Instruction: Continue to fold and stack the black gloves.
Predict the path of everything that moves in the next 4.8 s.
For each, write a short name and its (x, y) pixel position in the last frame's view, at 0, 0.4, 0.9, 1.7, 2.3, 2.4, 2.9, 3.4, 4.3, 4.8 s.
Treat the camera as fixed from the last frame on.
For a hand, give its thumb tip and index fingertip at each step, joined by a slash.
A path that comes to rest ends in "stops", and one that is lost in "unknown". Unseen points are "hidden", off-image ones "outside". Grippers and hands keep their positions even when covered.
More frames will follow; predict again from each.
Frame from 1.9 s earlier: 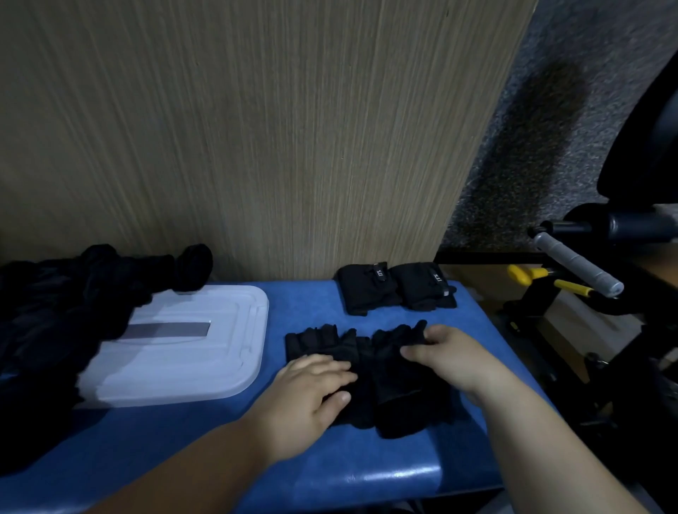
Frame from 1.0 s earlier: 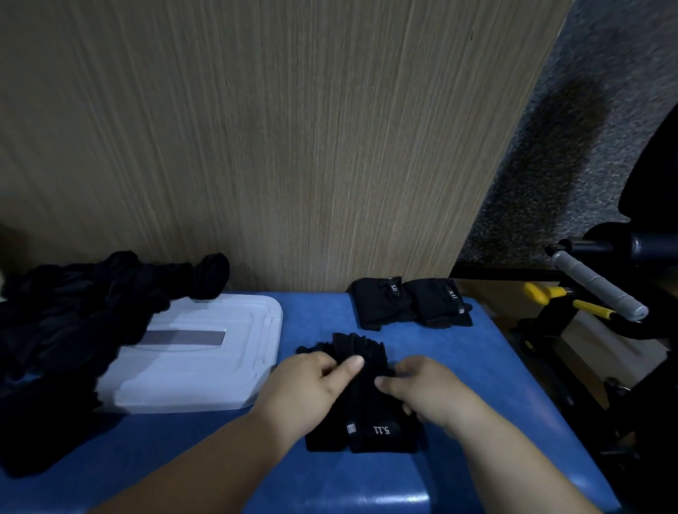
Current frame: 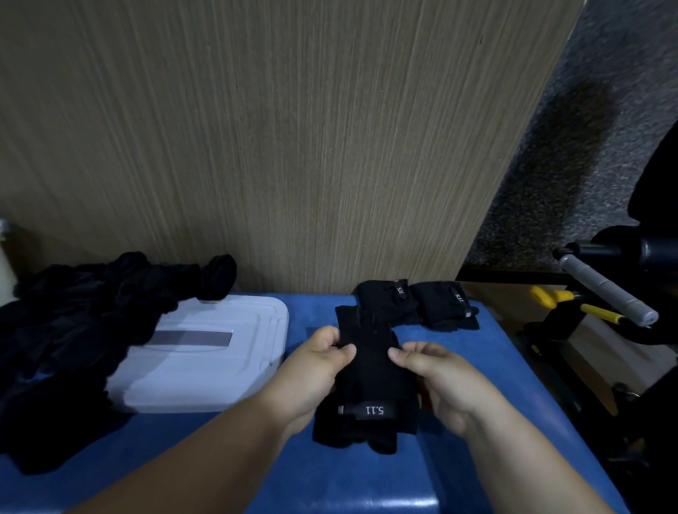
black fingerless glove: (369, 376) (358, 386) (364, 393) (357, 392) (359, 393) (364, 387) (364, 379) (373, 386) (365, 402) (350, 356)
black fingerless glove: (355, 437) (355, 437) hidden hidden (365, 446) (372, 423) hidden hidden hidden hidden
left hand: (354, 347)/(365, 344) (332, 358)/(332, 331) (346, 366)/(361, 344) (326, 388)/(345, 367) (330, 404)/(350, 392) (343, 390)/(340, 400) (334, 366)/(332, 358) (359, 395)/(370, 349) (331, 378)/(322, 361) (341, 354)/(322, 323)
right hand: (384, 357)/(391, 352) (370, 387)/(375, 341) (376, 368)/(376, 333) (390, 396)/(377, 356) (395, 445)/(371, 392) (389, 447)/(375, 393) (381, 374)/(382, 359) (382, 366)/(404, 325) (379, 396)/(395, 353) (363, 358)/(392, 324)

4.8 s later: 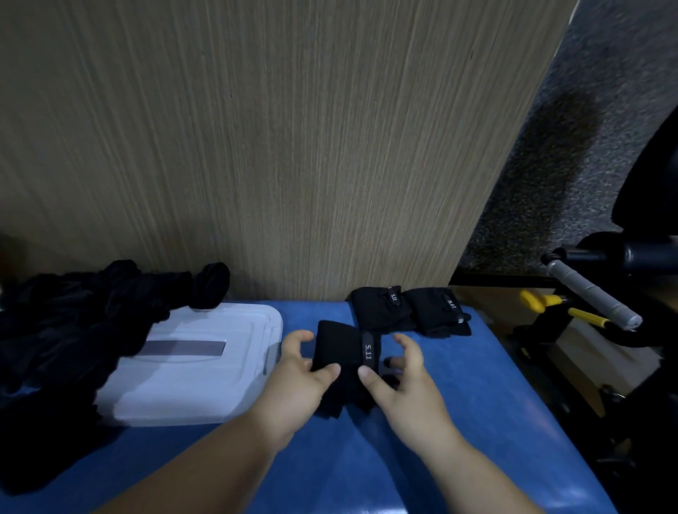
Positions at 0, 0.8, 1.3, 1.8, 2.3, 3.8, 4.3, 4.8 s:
black fingerless glove: (345, 365) (327, 307) (330, 306) (340, 308) stops
black fingerless glove: (211, 285) (211, 285) (211, 285) (211, 285) (211, 285) (275, 349) (342, 395) (344, 391)
left hand: (336, 362)/(317, 331) (321, 310)/(323, 290) (337, 314)/(334, 291) (347, 314)/(346, 292) (319, 309)/(315, 288) (267, 353)/(260, 322) (329, 405)/(321, 403) (326, 401)/(315, 400)
right hand: (358, 367)/(386, 332) (336, 304)/(346, 291) (344, 316)/(353, 292) (361, 314)/(365, 290) (351, 308)/(361, 296) (297, 340)/(287, 339) (350, 416)/(362, 398) (356, 400)/(370, 391)

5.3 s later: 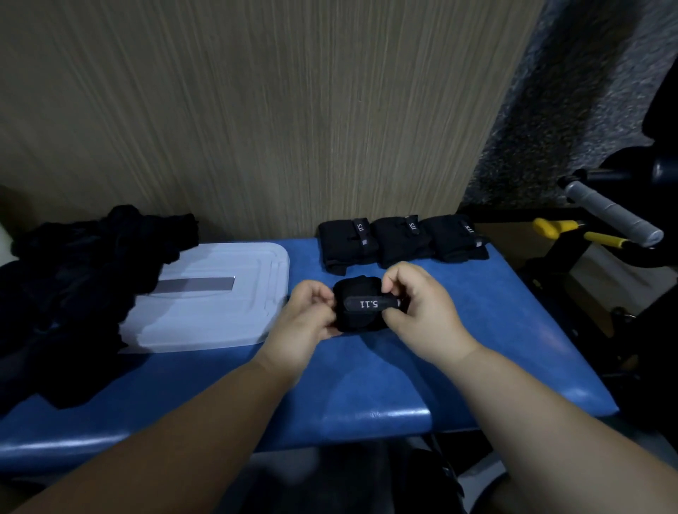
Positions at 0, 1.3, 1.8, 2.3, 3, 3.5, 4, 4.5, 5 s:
black fingerless glove: (366, 303) (362, 313) (382, 306) (354, 299) (375, 312) (378, 312) (391, 319) (398, 330) (402, 336)
left hand: (338, 306)/(335, 299) (354, 276)/(357, 280) (350, 287)/(337, 275) (345, 298)/(347, 283) (368, 300)/(366, 291) (366, 288)/(353, 263) (360, 305)/(346, 309) (351, 332)/(378, 306) (382, 305)/(379, 309)
right hand: (392, 311)/(386, 295) (366, 300)/(362, 303) (390, 281)/(389, 279) (392, 285)/(392, 275) (386, 286)/(393, 262) (394, 272)/(377, 274) (398, 274)/(391, 284) (401, 303)/(406, 300) (400, 306)/(423, 282)

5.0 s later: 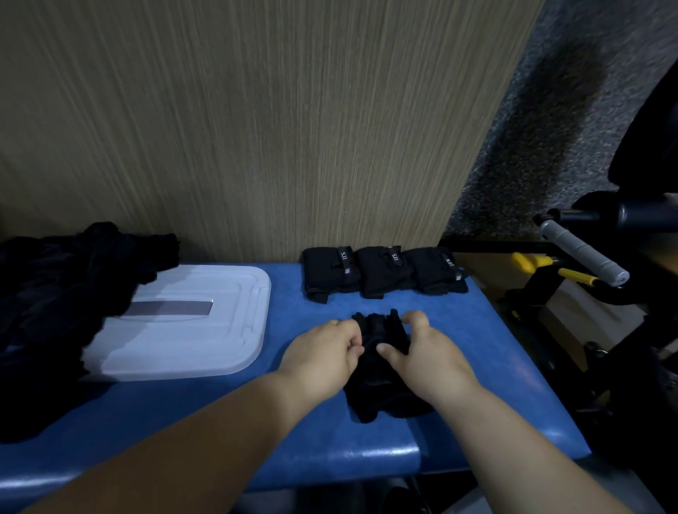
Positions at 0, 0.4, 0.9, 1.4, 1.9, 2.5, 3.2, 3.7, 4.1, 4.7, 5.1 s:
black fingerless glove: (381, 369) (383, 366) (389, 362) (415, 356) (442, 340) stops
black fingerless glove: (34, 401) (34, 401) (34, 401) (34, 401) (34, 401) (46, 381) (167, 414) (299, 371) (336, 338) (329, 334) (329, 335)
left hand: (361, 337)/(359, 341) (357, 328)/(371, 319) (389, 356)/(393, 324) (414, 345)/(416, 310) (233, 341)/(236, 318) (47, 389)/(15, 353) (150, 408)/(143, 390) (281, 382)/(275, 368) (316, 346)/(309, 330) (314, 327)/(296, 337) (310, 328)/(284, 341)
right hand: (380, 338)/(403, 315) (397, 329)/(398, 298) (399, 354)/(401, 319) (430, 337)/(425, 308) (297, 335)/(291, 326) (55, 379)/(70, 356) (182, 397)/(161, 398) (312, 367)/(305, 363) (359, 358)/(350, 334) (331, 367)/(350, 348) (353, 337)/(365, 343)

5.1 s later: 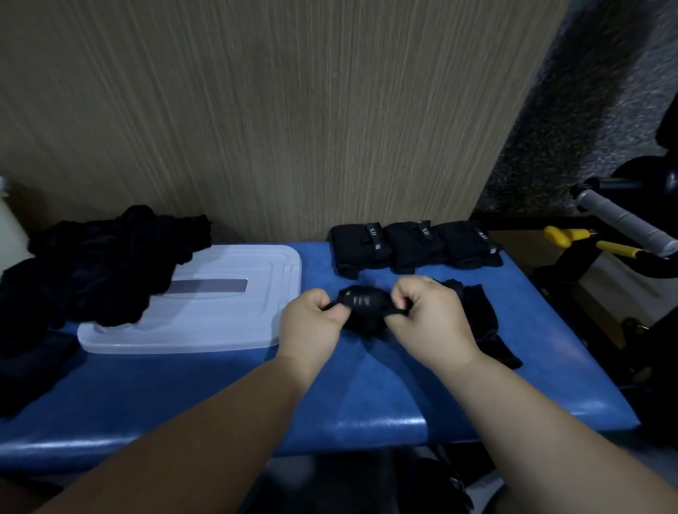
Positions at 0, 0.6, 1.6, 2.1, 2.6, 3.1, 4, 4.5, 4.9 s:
black fingerless glove: (366, 307) (392, 290) (355, 298) (372, 302) (399, 307) (370, 305) (384, 314) (378, 327) (384, 327)
left hand: (345, 302)/(321, 314) (358, 287)/(357, 312) (315, 272)/(316, 263) (332, 275)/(333, 263) (367, 292)/(367, 295) (347, 305)/(357, 288) (356, 284)/(365, 291) (368, 317)/(369, 293) (371, 330)/(366, 296)
right hand: (389, 309)/(404, 314) (416, 295)/(401, 266) (391, 302)/(383, 285) (390, 284)/(374, 290) (385, 307)/(384, 279) (412, 281)/(409, 285) (393, 289)/(395, 276) (375, 321)/(374, 287) (378, 320)/(379, 284)

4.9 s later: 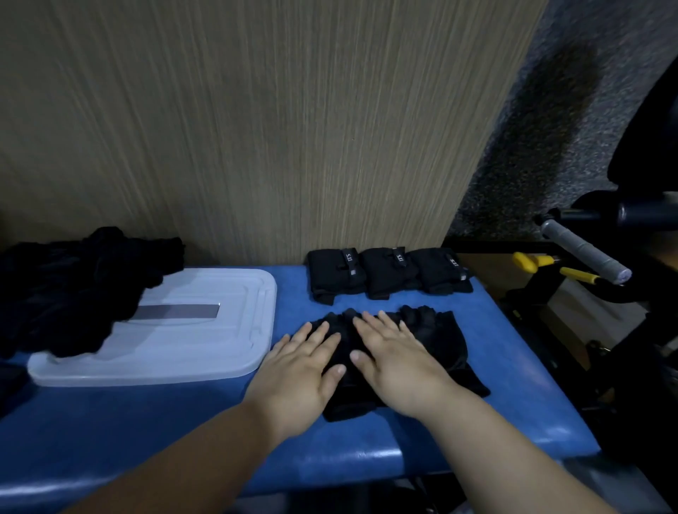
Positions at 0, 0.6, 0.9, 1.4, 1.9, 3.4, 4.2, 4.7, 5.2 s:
black fingerless glove: (443, 346) (434, 358) (428, 347) (366, 351) (363, 346) (347, 361) (366, 365) (362, 340) (354, 349)
black fingerless glove: (347, 365) (345, 393) (345, 393) (345, 393) (345, 393) (345, 393) (375, 409) (365, 349) hidden
left hand: (343, 358)/(340, 323) (352, 372)/(370, 345) (352, 372)/(370, 349) (310, 340)/(308, 361) (334, 340)/(323, 355) (338, 367)/(344, 329) (321, 392)/(354, 355) (328, 337)/(332, 333) (322, 339)/(319, 301)
right hand: (351, 348)/(353, 311) (436, 349)/(454, 353) (407, 313)/(412, 324) (388, 328)/(396, 335) (371, 336)/(380, 318) (369, 346)/(364, 315) (410, 377)/(370, 353) (369, 363)/(372, 350) (371, 343)/(387, 326)

